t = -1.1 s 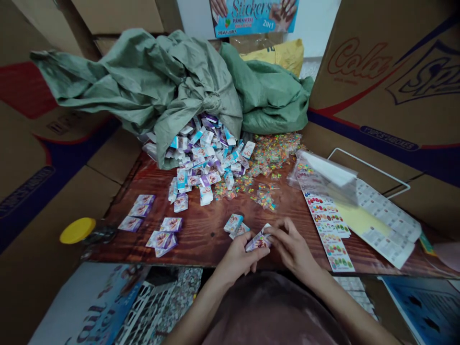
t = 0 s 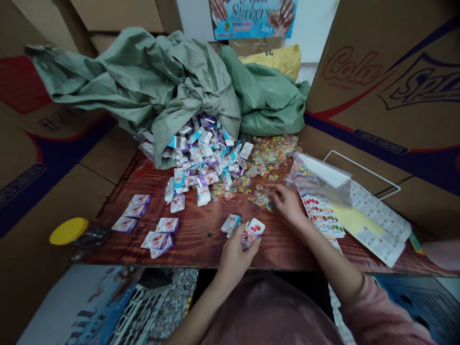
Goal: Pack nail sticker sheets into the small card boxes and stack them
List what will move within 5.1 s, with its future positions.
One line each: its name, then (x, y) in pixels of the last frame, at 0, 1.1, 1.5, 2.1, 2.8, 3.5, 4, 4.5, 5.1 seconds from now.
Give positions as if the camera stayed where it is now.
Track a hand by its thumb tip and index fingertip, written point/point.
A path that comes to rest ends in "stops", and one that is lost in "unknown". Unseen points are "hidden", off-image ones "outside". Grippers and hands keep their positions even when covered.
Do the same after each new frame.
small purple card box: (251, 234) (257, 231) (255, 233) (259, 236) (256, 243) (263, 244) (263, 244) (250, 243) (186, 237)
small clear packet of colorful candy: (271, 190) (263, 219) hidden hidden hidden hidden hidden hidden hidden
left hand: (258, 240)/(254, 228) (264, 234)/(262, 222) (265, 237)/(264, 223) (265, 238)/(259, 218) (249, 232)/(252, 230) (255, 233)/(257, 229) (256, 234)/(258, 229) (244, 235)/(243, 230) (153, 248)/(144, 244)
right hand: (270, 196)/(265, 193) (268, 223)/(264, 225) (269, 234)/(260, 217) (270, 236)/(271, 216) (264, 240)/(257, 233) (268, 231)/(265, 232) (269, 235)/(264, 236) (249, 263)/(248, 228) (200, 238)/(179, 238)

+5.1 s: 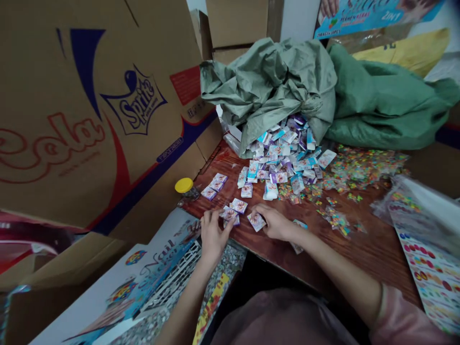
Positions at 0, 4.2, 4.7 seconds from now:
small purple card box: (256, 220) (251, 208) (257, 206)
right hand: (266, 227)/(252, 219) (259, 217)/(248, 209) (265, 215)/(253, 205)

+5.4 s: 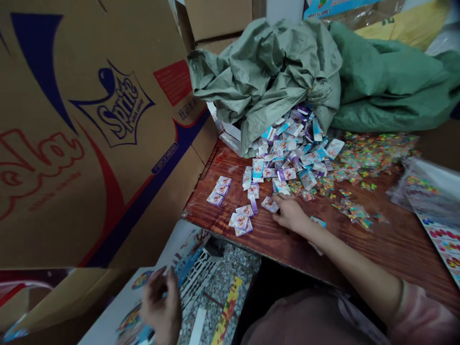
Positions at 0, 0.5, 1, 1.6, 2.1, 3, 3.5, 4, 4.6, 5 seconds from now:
small purple card box: (270, 204) (270, 200) (274, 194) (267, 216) (269, 217) (286, 217) stops
small purple card box: hidden hidden hidden hidden hidden (370, 242) (405, 236) (420, 225) (452, 226) (429, 235)
small purple card box: (254, 205) (254, 205) (256, 200) (262, 222) hidden hidden hidden hidden hidden hidden
nail sticker strip: hidden hidden hidden hidden hidden (455, 241) (454, 234) (458, 230) outside outside
left hand: (171, 270)/(162, 267) (256, 229)/(237, 210) (257, 206)/(256, 197) (270, 233)/(260, 218) (275, 228)/(269, 220) (401, 258)/(376, 232) (448, 251)/(418, 240) outside/(433, 227) outside outside/(449, 242)
right hand: (276, 213)/(270, 203) (278, 210)/(270, 197) (272, 204)/(276, 190) (267, 225)/(263, 216) (289, 180)/(281, 171) (454, 252)/outside outside (459, 252)/outside outside outside

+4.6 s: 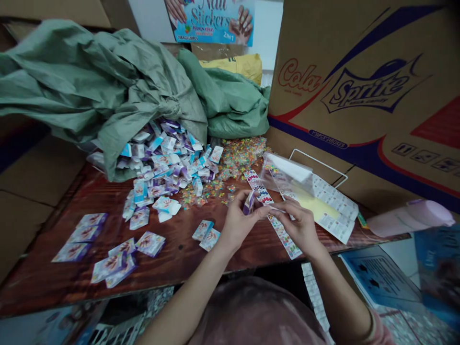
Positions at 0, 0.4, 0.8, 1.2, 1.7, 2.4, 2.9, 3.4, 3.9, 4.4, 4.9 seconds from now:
small purple card box: (249, 202) (245, 212) (239, 218) (233, 224) (231, 227) (224, 227) (235, 236) (238, 241) (238, 242) (239, 240) (239, 245)
nail sticker strip: (277, 222) (260, 221) (256, 225) (248, 238) (252, 236) (248, 233) (260, 219) (245, 240) hidden hidden hidden
small clear packet of colorful candy: hidden hidden hidden hidden hidden hidden hidden hidden (246, 209) (251, 216) (242, 232)
left hand: (270, 208)/(260, 198) (259, 219)/(253, 212) (255, 221)/(249, 216) (250, 228)/(242, 222) (249, 235)/(241, 226) (244, 234)/(235, 226) (247, 238)/(236, 229) (238, 246)/(238, 236) (247, 247)/(243, 240) (245, 238)/(242, 237) (247, 242)/(244, 240)
right hand: (272, 213)/(270, 209) (269, 210)/(266, 207) (256, 230)/(250, 217) (254, 237)/(247, 222) (259, 228)/(253, 221) (247, 239)/(243, 228) (258, 223)/(254, 222) (243, 238)/(240, 243) (248, 214)/(247, 216) (251, 216)/(248, 212) (246, 232)/(238, 235)

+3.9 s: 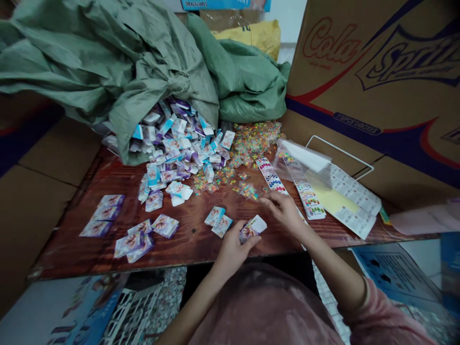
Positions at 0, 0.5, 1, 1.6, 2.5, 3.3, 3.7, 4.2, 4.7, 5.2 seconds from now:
small clear packet of colorful candy: (259, 197) (265, 205) (255, 220) hidden hidden hidden hidden hidden hidden hidden
left hand: (260, 236)/(255, 228) (258, 227)/(255, 225) (261, 230)/(256, 228) (261, 231)/(258, 228) (262, 236)/(259, 231) (263, 234)/(262, 228) (255, 226)/(258, 228) (255, 225)/(254, 222) (255, 226)/(256, 223) (246, 230)/(240, 217)
right hand: (261, 203)/(260, 204) (265, 205)/(261, 200) (259, 221)/(251, 223) (262, 224)/(253, 209) (261, 227)/(249, 213) (267, 225)/(255, 218) (263, 224)/(261, 207) (259, 229)/(255, 227) (259, 230)/(254, 229) (257, 220)/(255, 214)

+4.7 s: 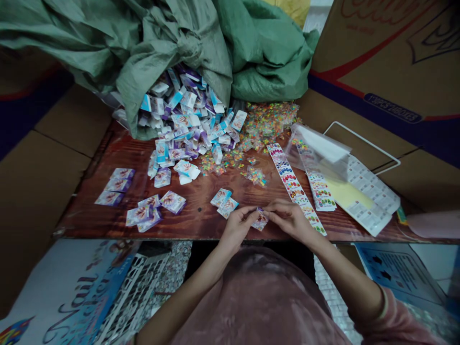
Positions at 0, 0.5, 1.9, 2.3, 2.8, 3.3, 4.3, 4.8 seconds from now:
small purple card box: (259, 219) (258, 207) (204, 215) stops
nail sticker strip: (294, 187) hidden (289, 181) (293, 193) (271, 202) (271, 195) (271, 210) (261, 202)
nail sticker strip: hidden hidden hidden (295, 193) (311, 185) (321, 176) stops
left hand: (261, 211)/(262, 208) (251, 214)/(245, 201) (244, 203)/(249, 196) (289, 190)/(288, 187) (274, 185)/(273, 188) (273, 194)/(267, 186) (272, 209)/(264, 201) (263, 204)/(255, 194)
right hand: (265, 214)/(259, 213) (263, 205)/(262, 199) (296, 186)/(298, 181) (302, 181)/(305, 177) (318, 168)/(324, 163) (278, 187)/(276, 187) (270, 208)/(265, 202) (266, 213)/(259, 202)

